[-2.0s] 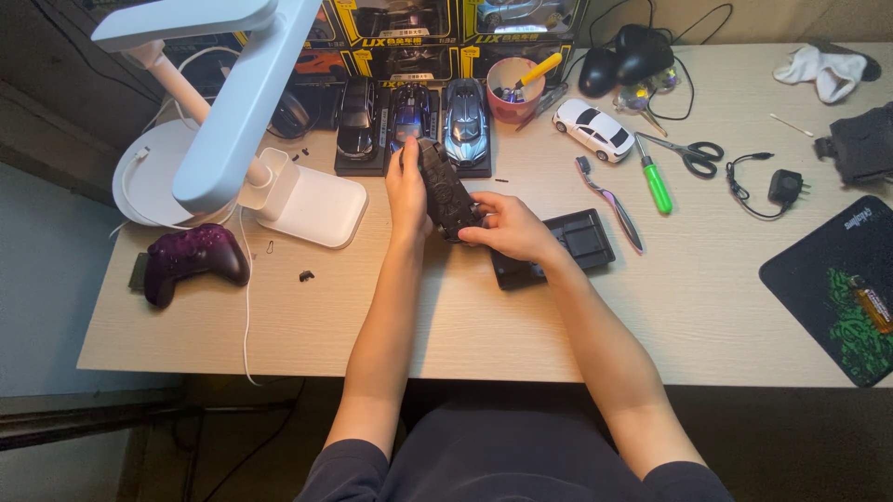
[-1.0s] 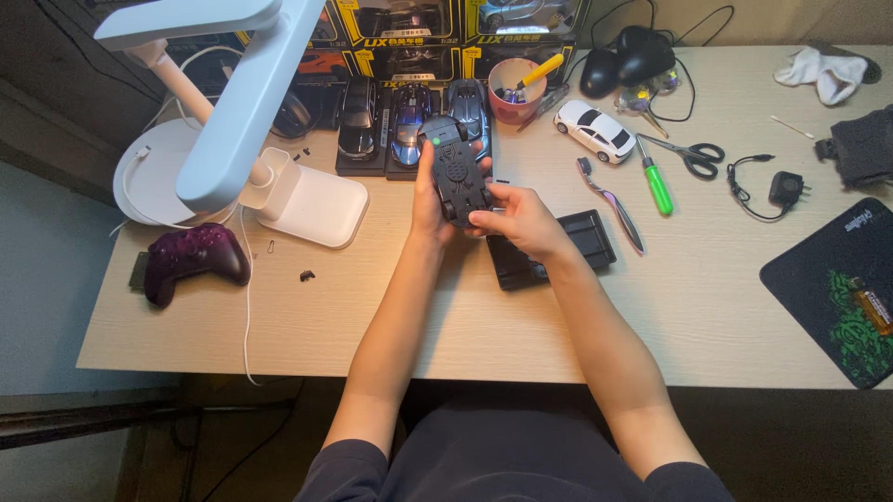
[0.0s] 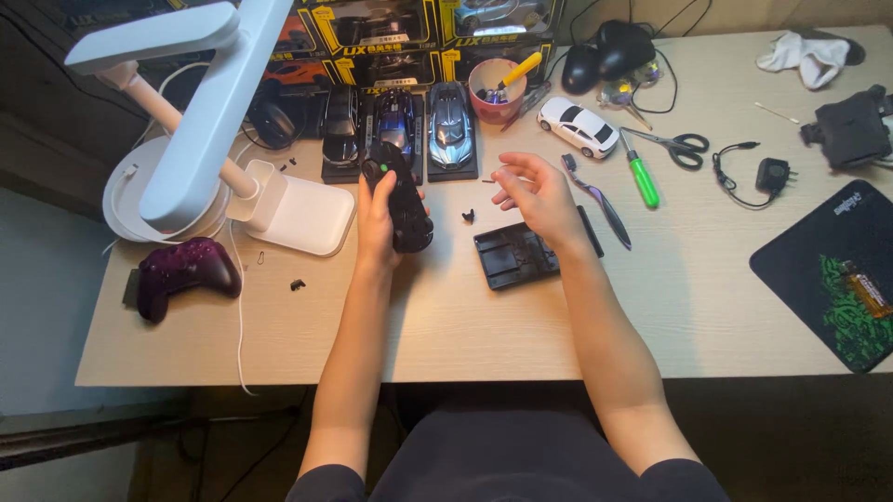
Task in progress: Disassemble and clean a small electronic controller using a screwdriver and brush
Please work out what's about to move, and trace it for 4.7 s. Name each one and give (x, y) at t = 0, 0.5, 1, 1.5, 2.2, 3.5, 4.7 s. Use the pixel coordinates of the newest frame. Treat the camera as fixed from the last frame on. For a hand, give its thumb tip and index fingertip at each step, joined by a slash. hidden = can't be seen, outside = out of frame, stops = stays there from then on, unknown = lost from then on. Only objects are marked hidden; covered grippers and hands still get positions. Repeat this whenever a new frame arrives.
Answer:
dark toy car with black underside: (400, 198) (402, 195) (430, 201) (359, 200) (368, 206) (430, 227) (440, 243)
left hand: (392, 171)/(388, 160) (416, 205)/(385, 167) (449, 216)/(425, 175) (345, 175)/(330, 155) (324, 185)/(372, 174) (441, 239)/(430, 183) (446, 253)/(450, 196)
right hand: (500, 174)/(502, 158) (498, 172)/(500, 161) (502, 171)/(501, 161) (483, 191)/(485, 186) (463, 198)/(457, 195) (439, 178)/(440, 176) (449, 195)/(451, 184)

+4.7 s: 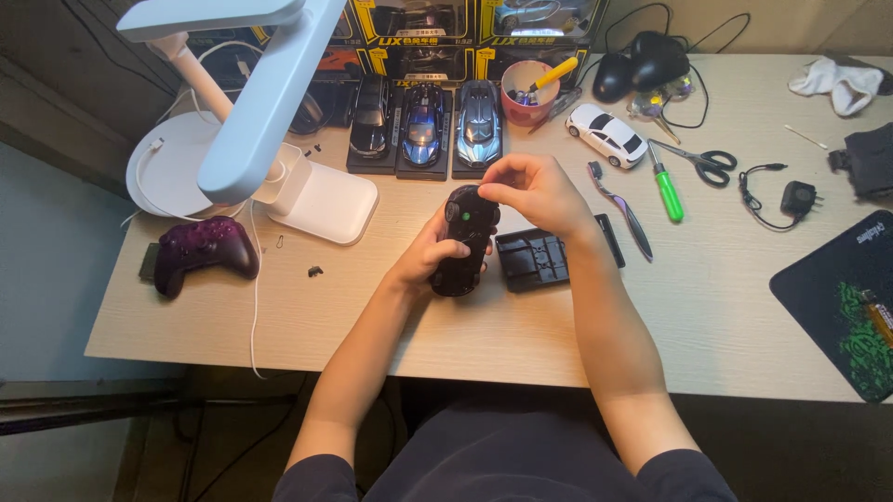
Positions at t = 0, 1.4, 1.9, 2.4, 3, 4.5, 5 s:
dark toy car with black underside: (465, 240) (390, 202) (367, 194) (389, 198) (399, 199) stops
left hand: (470, 250)/(478, 194) (390, 201)/(403, 166) (364, 188)/(373, 165) (387, 193)/(395, 170) (398, 193)/(408, 172) stops
right hand: (480, 192)/(482, 181) (473, 203)/(470, 198) (414, 255)/(414, 247) (439, 217)/(439, 217) (430, 220)/(425, 222) (420, 238)/(427, 235) (422, 236)/(423, 234)

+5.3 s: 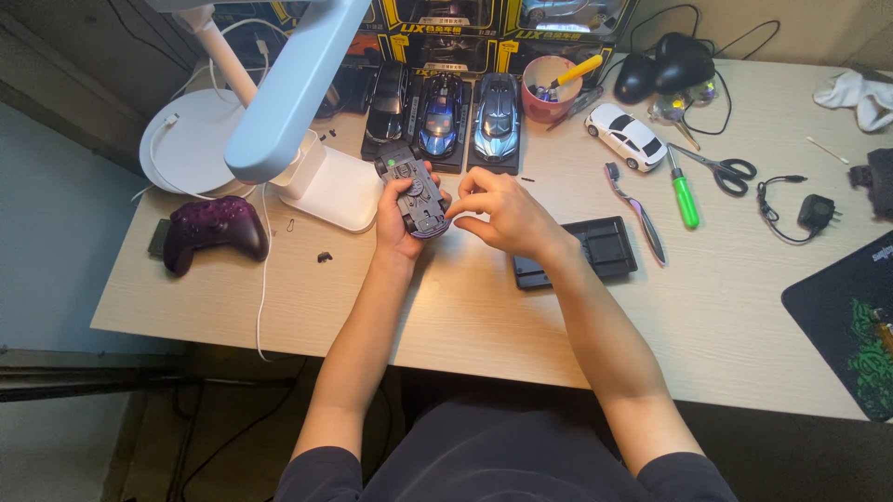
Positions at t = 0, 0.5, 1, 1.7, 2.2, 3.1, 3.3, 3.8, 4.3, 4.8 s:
dark toy car with black underside: (413, 191) (429, 197) (456, 210) (458, 210) (461, 212) (463, 213) (465, 216) (475, 222) stops
green-handled screwdriver: (681, 190) (681, 190) (681, 190) (681, 190) (680, 185) (640, 135) (563, 135) (543, 142) (534, 146) (536, 164)
left hand: (414, 182)/(424, 163) (427, 187)/(440, 167) (454, 199)/(469, 186) (456, 198)/(473, 189) (460, 201)/(473, 187) (462, 202)/(473, 188) (466, 207)/(461, 189) (478, 213)/(478, 195) (487, 219)/(488, 198) (488, 220)/(490, 195)
right hand: (452, 220)/(449, 218) (566, 174)/(566, 167) (685, 182)/(683, 183) (669, 197)/(682, 189) (685, 214)/(695, 210) (717, 113)/(698, 107) (605, 129)/(598, 126) (561, 131)/(567, 117) (545, 136)/(551, 128) (535, 157)/(547, 151)

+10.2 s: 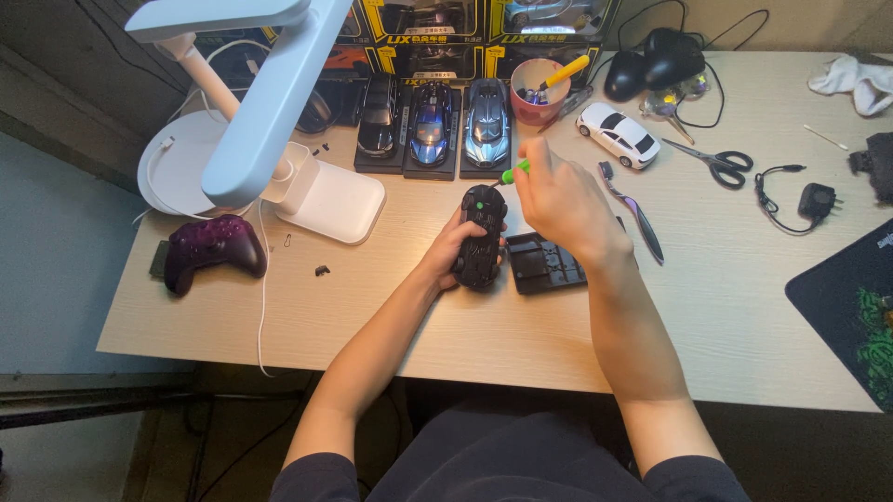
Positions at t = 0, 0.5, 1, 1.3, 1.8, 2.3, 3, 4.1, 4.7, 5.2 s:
dark toy car with black underside: (480, 238) (482, 240) (482, 240) (482, 240) (482, 240) (483, 241) (465, 227) stops
green-handled screwdriver: (513, 173) (519, 176) (519, 177) (518, 175) (519, 177) (518, 175) (524, 196) (509, 208) stops
left hand: (487, 233)/(490, 203) (490, 234)/(492, 204) (489, 235)/(491, 207) (489, 235)/(493, 206) (490, 235)/(492, 206) (491, 235)/(493, 208) (445, 192)/(478, 196) (446, 197)/(480, 203) (445, 192)/(475, 197) (445, 193)/(470, 196)
right hand: (515, 172)/(525, 160) (522, 174)/(537, 165) (517, 172)/(548, 166) (518, 178)/(534, 162) (516, 173)/(543, 163) (506, 183)/(524, 160) (529, 184)/(539, 182) (501, 193)/(540, 198) (515, 194)/(551, 201) (515, 196)/(535, 185)

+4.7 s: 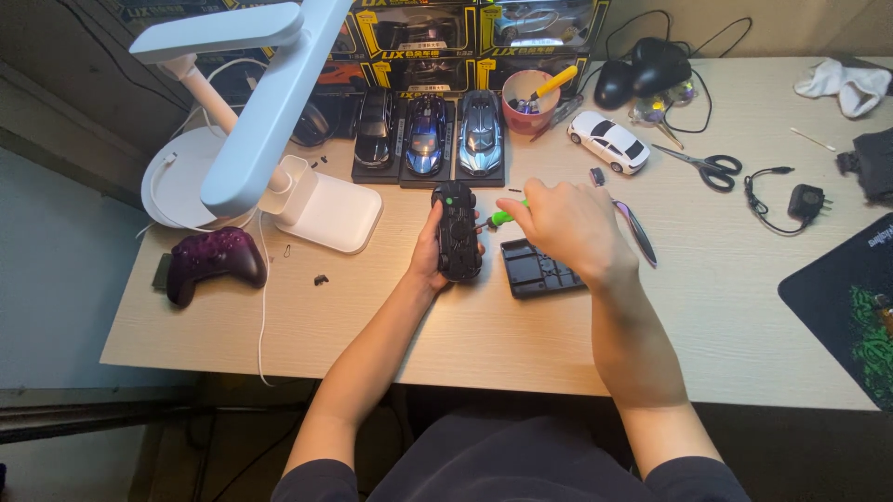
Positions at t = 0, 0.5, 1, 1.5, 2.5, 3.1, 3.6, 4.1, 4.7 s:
green-handled screwdriver: (504, 215) (501, 211) (503, 212) (501, 217) (504, 216) (497, 210) (476, 211) (471, 222) (473, 221)
left hand: (441, 201)/(471, 205) (441, 202)/(466, 204) (440, 200)/(468, 205) (444, 202)/(455, 200) (443, 202)/(453, 198) (440, 200)/(465, 204) (431, 201)/(472, 207) (436, 200)/(475, 207) (445, 205)/(477, 214)
right hand: (507, 201)/(542, 207) (508, 203)/(527, 192) (505, 200)/(539, 200) (502, 207)/(530, 204) (506, 219)/(521, 198) (502, 207)/(507, 197) (484, 211)/(484, 199) (477, 224)/(471, 210) (471, 216)/(497, 206)

